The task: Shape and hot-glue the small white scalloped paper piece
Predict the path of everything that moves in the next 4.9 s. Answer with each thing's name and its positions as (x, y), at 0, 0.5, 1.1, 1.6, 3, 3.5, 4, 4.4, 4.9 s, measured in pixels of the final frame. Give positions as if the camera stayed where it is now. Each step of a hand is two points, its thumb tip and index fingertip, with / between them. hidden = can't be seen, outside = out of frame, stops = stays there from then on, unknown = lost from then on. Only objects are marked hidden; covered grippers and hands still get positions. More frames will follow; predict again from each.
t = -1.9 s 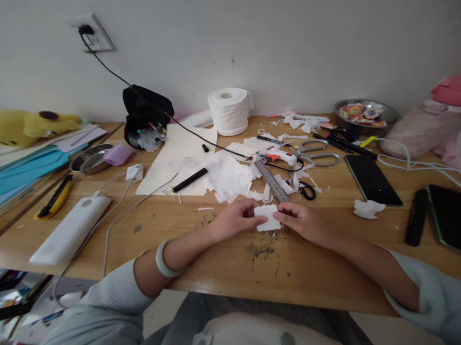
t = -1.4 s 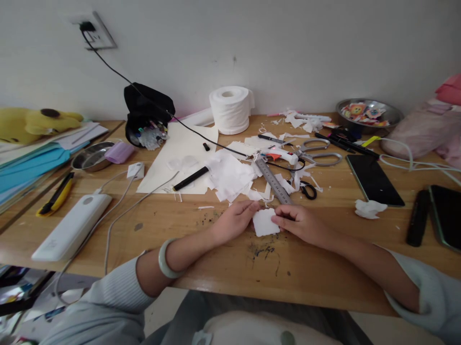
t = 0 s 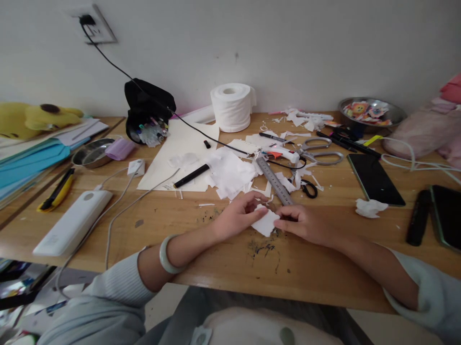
small white scalloped paper piece: (265, 221) (264, 223) (263, 230) (263, 234) (262, 220) (262, 219) (263, 218) (265, 213) (266, 211)
left hand: (265, 207)/(267, 206) (268, 213)/(265, 213) (265, 217)/(264, 223) (268, 222)/(265, 224) (269, 216)/(267, 218) (268, 216)/(266, 219) (268, 214)/(266, 216) (261, 211)/(266, 218) (253, 212)/(267, 202)
right hand: (272, 223)/(282, 230) (272, 213)/(274, 218) (269, 219)/(268, 221) (269, 221)/(270, 228) (271, 213)/(271, 217) (271, 214)/(270, 219) (273, 209)/(272, 213) (272, 216)/(272, 219) (272, 214)/(275, 219)

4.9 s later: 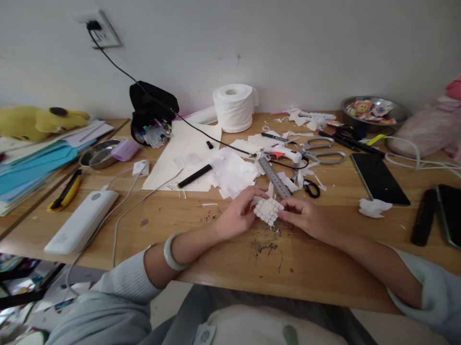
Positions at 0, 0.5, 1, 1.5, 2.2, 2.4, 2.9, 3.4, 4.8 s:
small white scalloped paper piece: (268, 210) (267, 219) (268, 222) (264, 220) (264, 220) (266, 215) (238, 199) stops
left hand: (255, 212)/(269, 202) (263, 208)/(264, 209) (259, 209)/(263, 203) (250, 189)/(251, 195) (214, 175)/(222, 171) (212, 171)/(220, 168) (220, 179)/(219, 169) (215, 173)/(218, 163) (231, 180)/(230, 165)
right hand: (274, 213)/(277, 218) (274, 215)/(278, 221) (277, 213)/(279, 219) (280, 217)/(279, 222) (277, 214)/(278, 221) (267, 195)/(263, 201) (245, 177)/(242, 179) (269, 102)/(265, 109) unknown

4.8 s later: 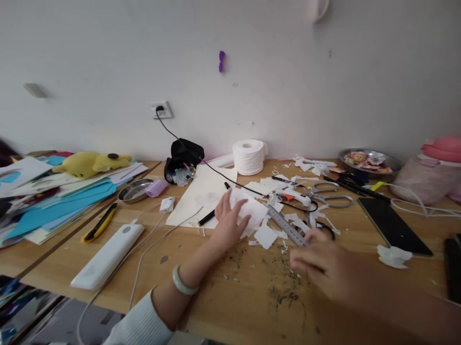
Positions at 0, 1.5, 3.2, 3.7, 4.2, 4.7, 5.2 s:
white tissue sheet: (249, 211) (246, 208) (242, 204) (243, 206) (241, 209) (235, 204) (234, 206)
steel ruler: hidden (320, 241) (335, 251) stops
large silver scissors: (315, 194) (315, 194) (325, 181) (341, 173) (300, 243) (288, 242) (288, 238)
left hand: (248, 219)/(247, 205) (236, 213)/(235, 206) (234, 217)/(237, 194) (240, 210)/(241, 192) (230, 198)/(232, 190) (227, 204)/(221, 183) (239, 207)/(236, 193)

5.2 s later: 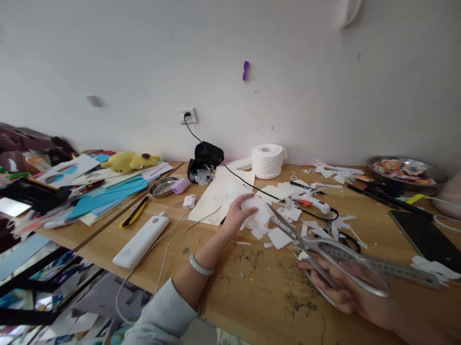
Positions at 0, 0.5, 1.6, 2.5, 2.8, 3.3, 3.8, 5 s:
left hand: (257, 209)/(254, 195) (258, 216)/(257, 192) (265, 219)/(258, 195) stops
right hand: (332, 259)/(309, 270) (335, 264)/(301, 267) (329, 269)/(307, 271) unknown

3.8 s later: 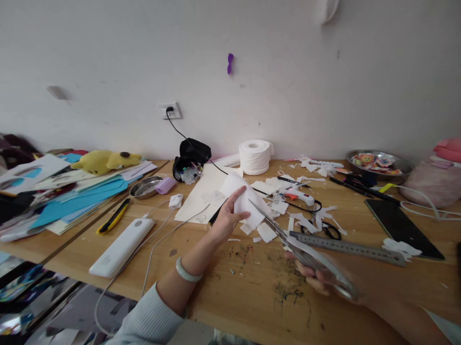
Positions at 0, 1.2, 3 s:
right hand: (311, 258)/(285, 261) (309, 266)/(292, 263) (306, 267)/(286, 263)

